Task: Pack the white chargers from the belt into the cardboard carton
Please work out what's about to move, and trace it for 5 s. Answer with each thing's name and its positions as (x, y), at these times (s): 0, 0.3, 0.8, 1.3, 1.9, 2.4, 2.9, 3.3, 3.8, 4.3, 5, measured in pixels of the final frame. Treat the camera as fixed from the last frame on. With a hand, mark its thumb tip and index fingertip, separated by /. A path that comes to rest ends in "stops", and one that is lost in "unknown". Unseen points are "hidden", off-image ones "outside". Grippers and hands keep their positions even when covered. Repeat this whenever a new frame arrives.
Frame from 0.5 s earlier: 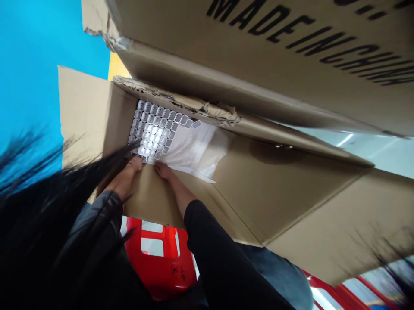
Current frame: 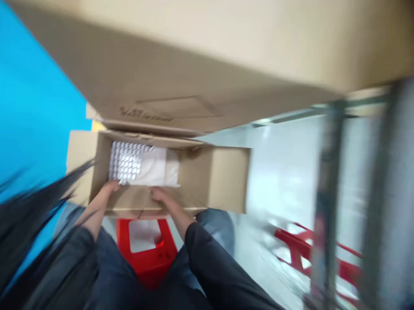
right hand: (150, 194)/(146, 192) (182, 214)/(175, 199) outside outside outside unknown

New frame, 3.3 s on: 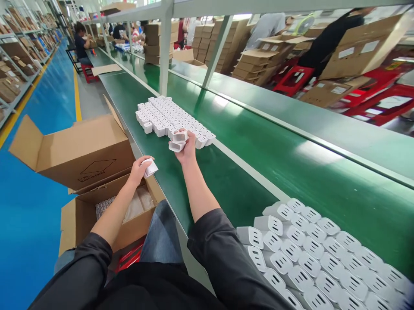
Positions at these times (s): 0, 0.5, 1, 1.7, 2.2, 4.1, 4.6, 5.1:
single white charger: (150, 168) (108, 212) (89, 269) (100, 306) (105, 297) (94, 221) (94, 222) (98, 221)
pair of white chargers: (178, 140) (111, 185) (100, 251) (110, 293) (118, 284) (124, 231) (123, 230) (125, 225)
left hand: (150, 162)/(153, 161) (106, 205)/(112, 198) (98, 266)/(92, 245) (108, 309)/(109, 276) (112, 297)/(115, 269) (97, 218)/(97, 216) (98, 218)/(97, 217) (102, 219)/(100, 216)
right hand: (186, 128)/(179, 133) (109, 173)/(114, 174) (101, 232)/(101, 236) (109, 275)/(110, 270) (120, 279)/(122, 282) (122, 230)/(126, 229) stops

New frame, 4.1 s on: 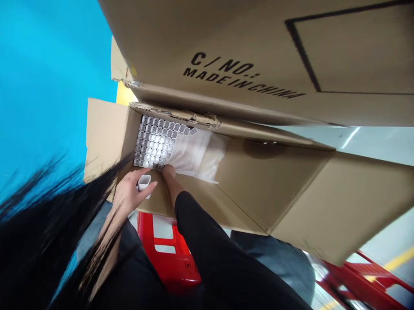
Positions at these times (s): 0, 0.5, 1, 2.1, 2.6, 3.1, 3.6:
single white charger: (144, 183) (143, 182) (150, 180) (152, 183) (152, 182) (153, 182) (164, 177)
left hand: (153, 182)/(149, 169) (153, 181)/(149, 170) (159, 182)/(153, 168) (163, 183)/(158, 166) (161, 181)/(157, 165) (154, 187)/(158, 163) (164, 187)/(158, 157)
right hand: (161, 167)/(165, 168) (161, 166)/(161, 167) (167, 172)/(165, 169) (167, 169)/(166, 163) (168, 169)/(166, 164) (171, 163)/(172, 160) (164, 182)/(161, 172)

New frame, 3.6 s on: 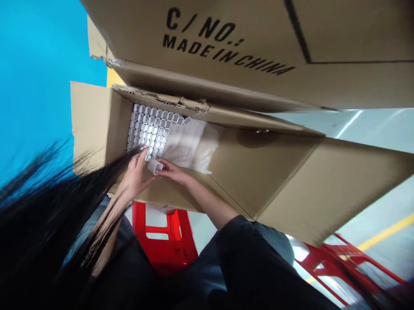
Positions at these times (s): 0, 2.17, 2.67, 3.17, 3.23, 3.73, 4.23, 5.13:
left hand: (153, 176)/(147, 146) (152, 174)/(153, 162) (153, 175)/(154, 163) (154, 175)/(154, 164) (154, 175)/(154, 163) (146, 168)/(145, 156) (178, 214)/(173, 188) (191, 275)/(185, 241)

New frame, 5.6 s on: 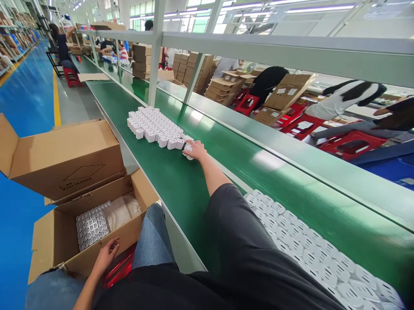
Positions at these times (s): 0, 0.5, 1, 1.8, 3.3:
bunch of five white chargers: (189, 149) (140, 142) (89, 216) (104, 217) (123, 202)
left hand: (119, 244)/(120, 240) (113, 192)/(109, 179) (82, 224)/(88, 207) (93, 225)/(98, 216) (114, 213)/(113, 211)
right hand: (184, 152)/(187, 142) (153, 133)/(145, 125) (106, 198)/(94, 193) (114, 210)/(112, 212) (121, 202)/(120, 203)

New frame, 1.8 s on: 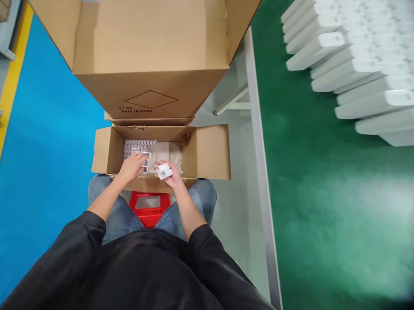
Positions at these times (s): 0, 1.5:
bunch of five white chargers: (155, 167) (176, 155)
left hand: (142, 166)/(148, 159) (157, 151)/(157, 149)
right hand: (167, 163)/(162, 161) (174, 152)/(172, 153)

